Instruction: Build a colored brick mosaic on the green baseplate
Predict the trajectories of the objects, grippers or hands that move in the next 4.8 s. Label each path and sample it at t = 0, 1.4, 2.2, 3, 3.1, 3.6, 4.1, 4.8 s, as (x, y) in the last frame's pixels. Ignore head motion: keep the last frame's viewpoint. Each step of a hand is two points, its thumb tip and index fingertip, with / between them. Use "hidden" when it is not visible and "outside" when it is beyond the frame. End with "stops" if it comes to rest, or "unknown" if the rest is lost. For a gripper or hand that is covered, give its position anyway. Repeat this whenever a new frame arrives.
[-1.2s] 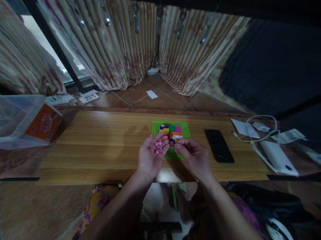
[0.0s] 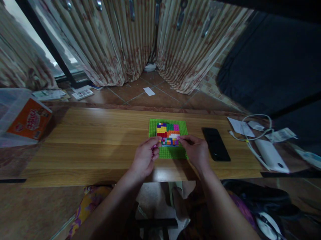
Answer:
handful of small pink bricks: (155, 152) (162, 153) hidden hidden hidden (161, 149) (160, 147) hidden
left hand: (160, 140)/(161, 140) (159, 136)/(169, 142) (172, 145)/(175, 139) (173, 145)/(176, 139) (172, 144)/(175, 139) (156, 133)/(168, 136) (158, 132)/(166, 136) (172, 145)/(175, 143)
right hand: (180, 139)/(179, 139) (167, 150)/(163, 149) (175, 138)/(174, 138) (175, 135)/(178, 132) (175, 135)/(177, 132) (169, 143)/(165, 141) (169, 145)/(167, 143) (174, 140)/(169, 135)

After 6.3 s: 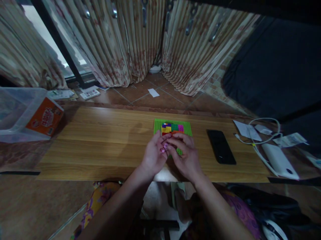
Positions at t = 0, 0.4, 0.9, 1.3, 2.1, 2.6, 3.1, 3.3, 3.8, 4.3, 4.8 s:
left hand: (159, 131)/(170, 134) (161, 133)/(171, 136) (172, 141)/(175, 141) (176, 146)/(179, 140) (157, 132)/(169, 135) (157, 130)/(171, 135) (169, 140)/(171, 141) (170, 139)/(173, 140) (171, 142)/(175, 140) (174, 145)/(177, 140) (170, 141)/(173, 140)
right hand: (171, 146)/(167, 141) (171, 144)/(168, 143) (176, 138)/(176, 137) (178, 138)/(178, 136) (180, 140)/(178, 139) (165, 149)/(162, 146) (175, 142)/(173, 137) (173, 141)/(169, 138) (175, 139)/(173, 138) (177, 137)/(177, 134) (176, 135)/(177, 133)

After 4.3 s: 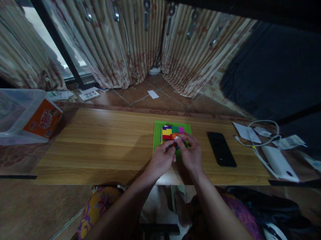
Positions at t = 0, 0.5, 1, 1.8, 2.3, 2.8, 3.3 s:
left hand: (175, 147)/(178, 143) (171, 143)/(174, 142) (155, 132)/(168, 134) (168, 144)/(171, 143) (172, 148)/(176, 143) (174, 149)/(177, 143) (169, 151)/(166, 144)
right hand: (178, 140)/(178, 136) (176, 138)/(177, 136) (164, 156)/(160, 152) (174, 142)/(170, 141) (178, 138)/(179, 134) (175, 137)/(179, 130) (217, 155)/(234, 150)

